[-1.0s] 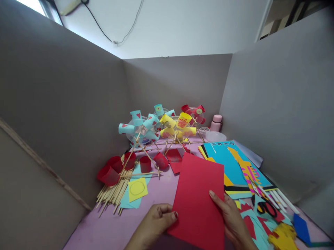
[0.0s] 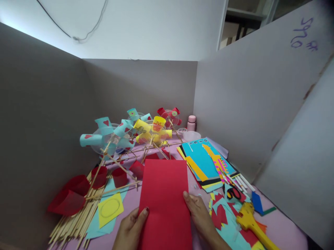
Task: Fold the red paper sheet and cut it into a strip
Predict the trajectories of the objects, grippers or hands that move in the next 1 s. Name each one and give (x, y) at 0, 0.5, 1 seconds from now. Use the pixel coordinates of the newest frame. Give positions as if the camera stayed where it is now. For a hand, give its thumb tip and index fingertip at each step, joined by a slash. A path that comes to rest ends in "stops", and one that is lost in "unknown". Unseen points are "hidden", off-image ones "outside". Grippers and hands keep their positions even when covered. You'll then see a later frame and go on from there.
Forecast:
red paper sheet: (165, 205) (157, 201) (152, 200)
left hand: (151, 208)/(155, 212) (143, 207)/(146, 209) (138, 206)/(141, 206)
right hand: (185, 192)/(180, 210) (177, 200)/(182, 216) (175, 202)/(184, 216)

